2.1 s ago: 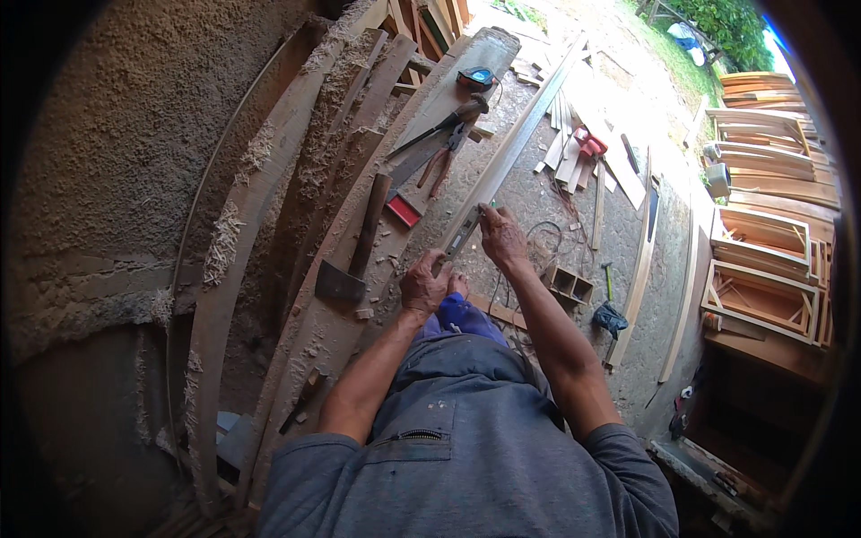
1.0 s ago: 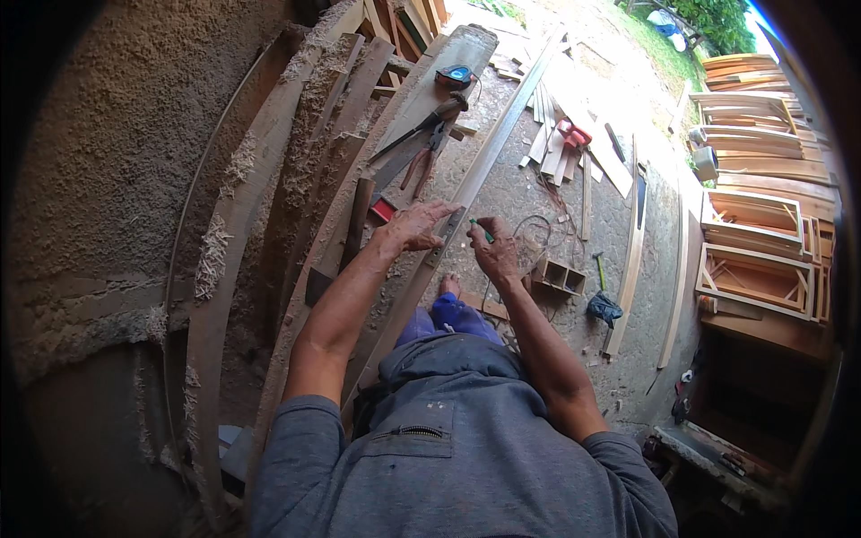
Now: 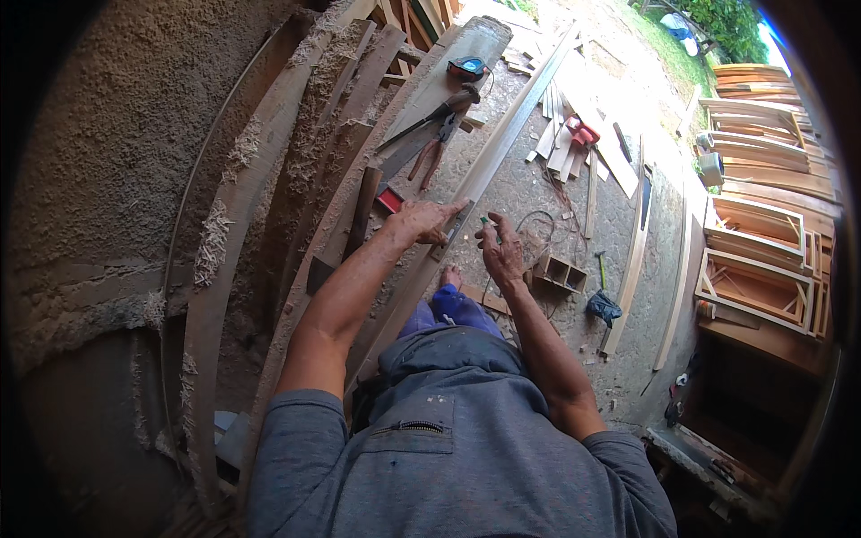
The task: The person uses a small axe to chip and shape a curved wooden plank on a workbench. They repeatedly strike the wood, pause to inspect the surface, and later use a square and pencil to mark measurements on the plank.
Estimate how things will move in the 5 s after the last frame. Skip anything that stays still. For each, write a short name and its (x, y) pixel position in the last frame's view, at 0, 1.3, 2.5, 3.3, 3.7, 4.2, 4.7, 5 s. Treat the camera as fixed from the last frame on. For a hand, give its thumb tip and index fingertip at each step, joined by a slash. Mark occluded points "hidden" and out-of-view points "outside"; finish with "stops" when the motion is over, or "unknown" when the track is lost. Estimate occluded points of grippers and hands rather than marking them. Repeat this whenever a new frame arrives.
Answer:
green pencil: (490, 229) (461, 249) stops
right hand: (486, 225)/(489, 216) (448, 249)/(454, 250) (445, 247)/(457, 245) (448, 254)/(448, 259) stops

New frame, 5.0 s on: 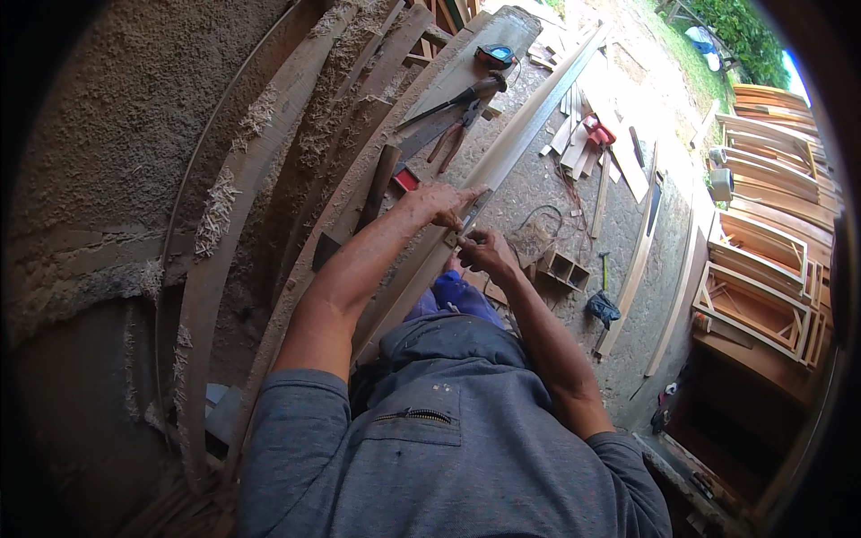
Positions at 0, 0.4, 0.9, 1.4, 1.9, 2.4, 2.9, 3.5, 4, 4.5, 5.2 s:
green pencil: (468, 239) (467, 239) (468, 237) (469, 239) (495, 200) (502, 190) (503, 190) (503, 189) (501, 187) stops
left hand: (455, 231)/(484, 186) (453, 230)/(484, 186) (453, 226)/(478, 179) (457, 229)/(453, 201) (455, 229)/(453, 217) (454, 231)/(454, 214) (454, 241)/(447, 220) (452, 239)/(447, 219) (457, 242)/(449, 213) stops
right hand: (459, 238)/(460, 247) (458, 238)/(460, 246) (457, 238)/(458, 246) (457, 238)/(458, 247) (482, 209)/(489, 203) (480, 212)/(488, 192) stops

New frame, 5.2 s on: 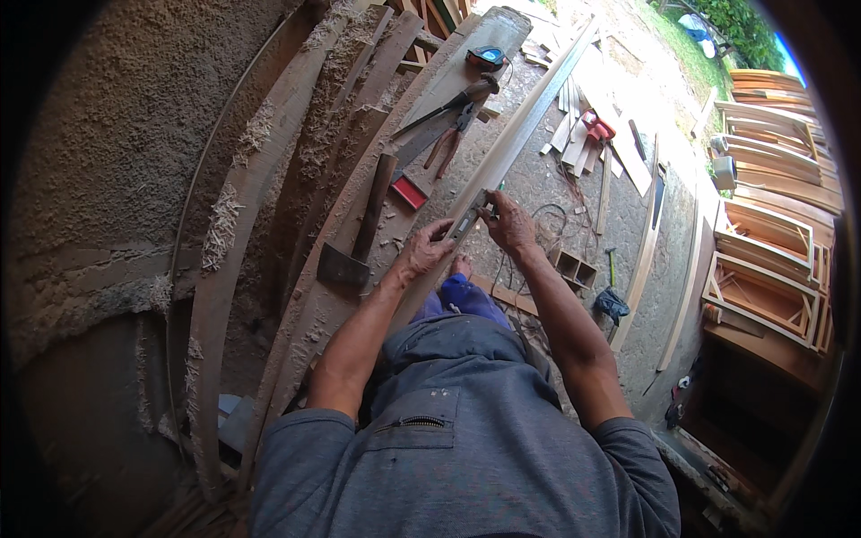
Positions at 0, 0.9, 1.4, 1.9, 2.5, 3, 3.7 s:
green pencil: (499, 188) (500, 209) (502, 205) (507, 185) (506, 198) (498, 205) (469, 247)
left hand: (455, 243)/(456, 219) (453, 242)/(478, 198) stops
right hand: (481, 212)/(490, 198) (489, 208)/(498, 199) (501, 212)/(500, 205) (495, 198)/(495, 195) (504, 206)/(505, 202) (498, 210)/(499, 205) (476, 248)/(475, 244)

